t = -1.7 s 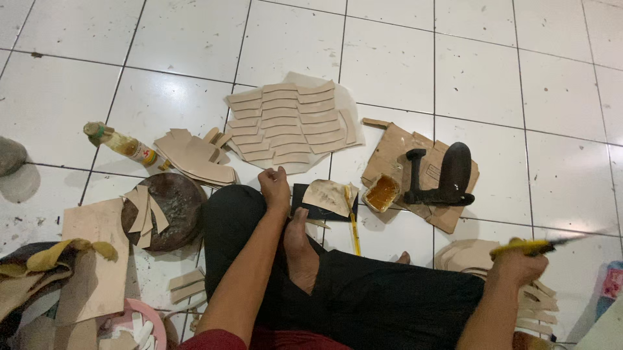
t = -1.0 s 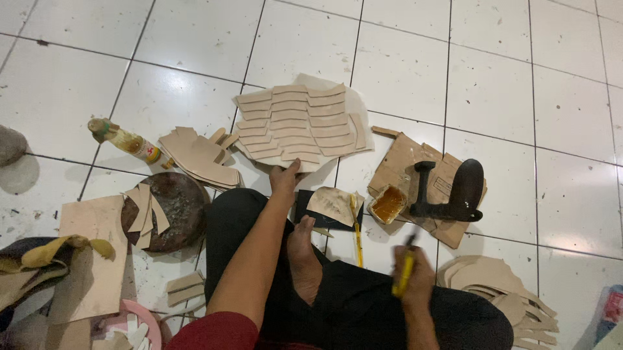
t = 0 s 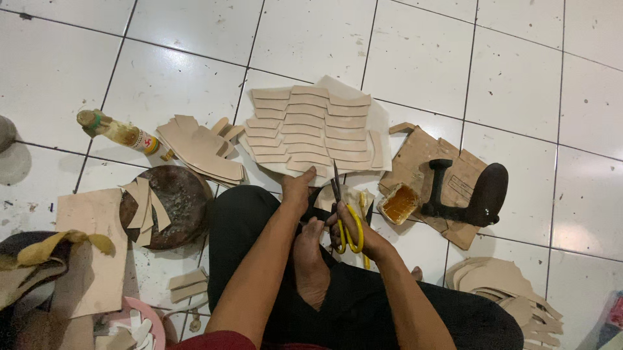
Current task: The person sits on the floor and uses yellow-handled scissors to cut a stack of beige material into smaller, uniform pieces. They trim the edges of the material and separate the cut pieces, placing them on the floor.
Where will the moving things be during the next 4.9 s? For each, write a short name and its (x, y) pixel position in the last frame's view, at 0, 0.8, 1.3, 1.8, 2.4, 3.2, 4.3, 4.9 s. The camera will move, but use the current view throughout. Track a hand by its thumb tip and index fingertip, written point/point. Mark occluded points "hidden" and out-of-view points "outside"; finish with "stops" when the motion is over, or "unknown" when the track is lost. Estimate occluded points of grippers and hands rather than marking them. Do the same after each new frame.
yellow-handled scissors: (343, 209) (344, 196) (343, 190) (340, 184) (336, 163) (334, 147) (335, 136) (341, 132)
left hand: (318, 166)/(306, 165) (321, 173)/(309, 172) (325, 174)/(312, 175) (314, 157)/(307, 167) (313, 165)/(303, 163) (311, 164)/(303, 159) (308, 161)/(300, 156) (305, 172)/(298, 165)
right hand: (337, 201)/(323, 225) (338, 189)/(332, 214) (333, 185)/(327, 210) (332, 180)/(326, 205) (330, 156)/(315, 170) (325, 133)/(317, 152) (329, 122)/(315, 139) (346, 123)/(321, 132)

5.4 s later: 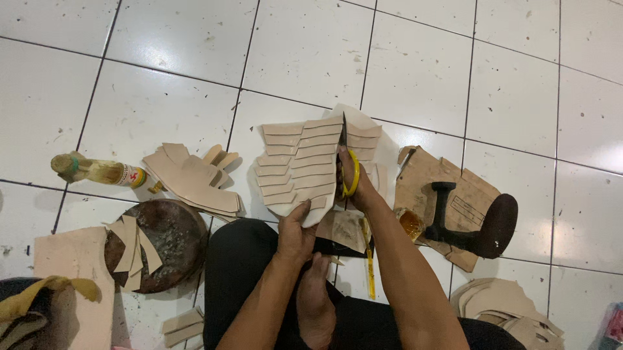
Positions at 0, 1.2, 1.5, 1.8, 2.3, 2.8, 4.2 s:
yellow-handled scissors: (347, 156) (389, 221) (373, 260) outside outside outside outside
large beige sheet with glued strips: (311, 165) (318, 262) (285, 305) (289, 303) (265, 283) (268, 285) (245, 292)
left hand: (309, 201)/(299, 192) (256, 250)/(269, 233) (256, 311)/(260, 294) (256, 318)/(254, 281) (270, 311)/(267, 268) (265, 312)/(265, 272) (232, 324)/(238, 301)
right hand: (338, 141)/(327, 153) (346, 247)/(356, 231) (351, 273)/(362, 259) outside outside outside outside

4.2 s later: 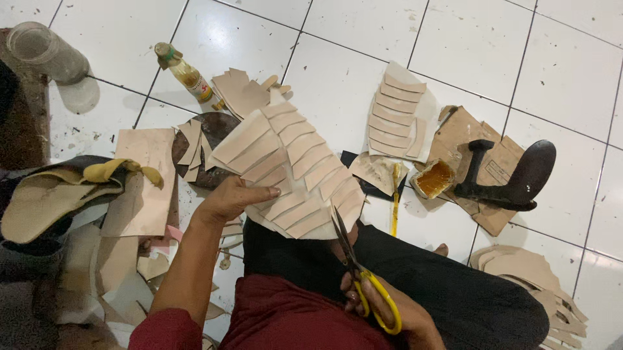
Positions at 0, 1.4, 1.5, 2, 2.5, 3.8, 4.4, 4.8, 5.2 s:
yellow-handled scissors: (356, 270) (359, 260) (356, 262) (351, 263) (354, 274) (342, 266) (328, 263) (329, 263) (329, 257)
large beige sheet with glued strips: (290, 173) (291, 171) (288, 170) (298, 177) (301, 183) (303, 196) stops
left hand: (277, 193)/(282, 183) (277, 189)/(291, 170) (274, 188)/(291, 169) (282, 202)/(301, 184) (288, 207)/(303, 187) (291, 200)/(301, 173) (273, 192)/(290, 144) (281, 204)/(308, 161) (286, 206)/(313, 160)
right hand: (363, 281)/(343, 290) (331, 236)/(330, 246) (357, 271)/(359, 285) (350, 271)/(342, 282) (344, 276)/(338, 275) (330, 261)/(318, 268) (320, 272)/(324, 283) (321, 276)/(315, 278) (324, 265)/(325, 281)

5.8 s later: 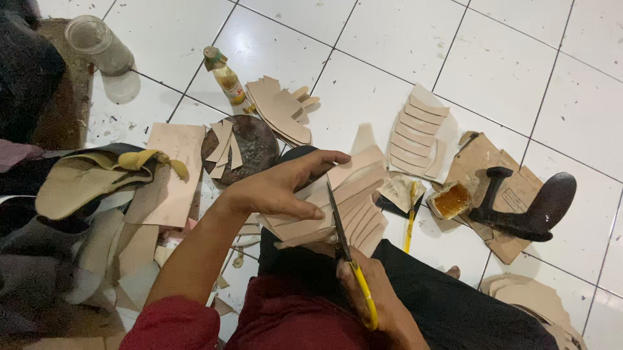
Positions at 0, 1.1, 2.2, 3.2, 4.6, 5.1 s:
yellow-handled scissors: (349, 257) (413, 222) (450, 224) (357, 269) (333, 244) (325, 240)
large beige sheet with glued strips: (333, 204) (365, 223) (363, 190) (324, 190) (309, 183) (298, 183)
long beige sheet section with strips: hidden (327, 172) (350, 220) stops
left hand: (321, 216)/(347, 162) (363, 169)/(381, 184) (311, 195)/(319, 184) (302, 194)/(299, 181) (303, 188)/(296, 171) (295, 188)/(287, 170)
right hand: (342, 263)/(345, 279) (369, 239)/(392, 231) (406, 208)/(424, 217) (353, 281)/(342, 281) (329, 248)/(327, 268) (322, 253)/(316, 261)

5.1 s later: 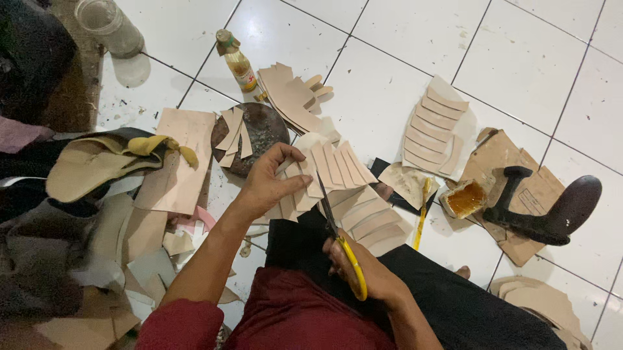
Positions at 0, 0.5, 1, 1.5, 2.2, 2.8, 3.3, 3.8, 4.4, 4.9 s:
yellow-handled scissors: (336, 233) (334, 223) (322, 222) (349, 251) (364, 252) (373, 246) (361, 253) (363, 251) (373, 252) (429, 266)
large beige sheet with glued strips: (319, 175) (320, 179) (339, 171) stops
small beige piece with strips: hidden hidden (283, 212) (301, 141) (342, 165) (357, 182) (335, 195) (342, 206) (334, 211) (224, 166)
left hand: (308, 178)/(300, 160) (313, 189)/(308, 171) (296, 199)/(291, 188) (272, 164)/(265, 148) (358, 203)/(355, 182) (366, 222)/(363, 197) (340, 198)/(341, 184) (349, 209)/(350, 196) (340, 213)/(343, 208) (223, 171)/(216, 171)
right hand: (333, 246)/(325, 254) (330, 224)/(328, 246) (316, 227)/(321, 244) (341, 254)/(335, 268) (356, 258)/(345, 255) (363, 247)/(352, 259) (360, 268)/(338, 251) (354, 257)/(347, 236) (365, 253)/(358, 271) (432, 269)/(407, 272)

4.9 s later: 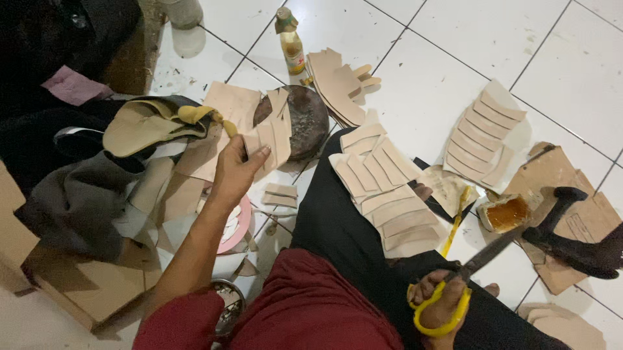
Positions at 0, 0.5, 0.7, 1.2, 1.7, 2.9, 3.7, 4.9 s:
yellow-handled scissors: (459, 277) (464, 274) (457, 273) (439, 270) (433, 265) (470, 264) (402, 244) (404, 246)
large beige sheet with glued strips: (376, 169) (376, 169) (376, 169) (382, 168) (387, 156) (425, 199) (362, 182) (361, 181)
small beige piece with strips: (269, 145) (278, 181) (283, 189) stops
left hand: (267, 149)/(260, 148) (272, 173)/(261, 185) (282, 171)/(275, 157) (363, 182)/(352, 156) (369, 177)/(363, 163) (418, 211)/(418, 200) (357, 192)/(351, 168) (356, 191)/(354, 165)
right hand: (462, 280)/(433, 279) (463, 279)/(436, 276) (457, 277)/(429, 277) (434, 273)/(413, 274) (428, 271)/(408, 271) (446, 253)/(446, 253) (394, 285)/(403, 254) (545, 248)/(524, 254)

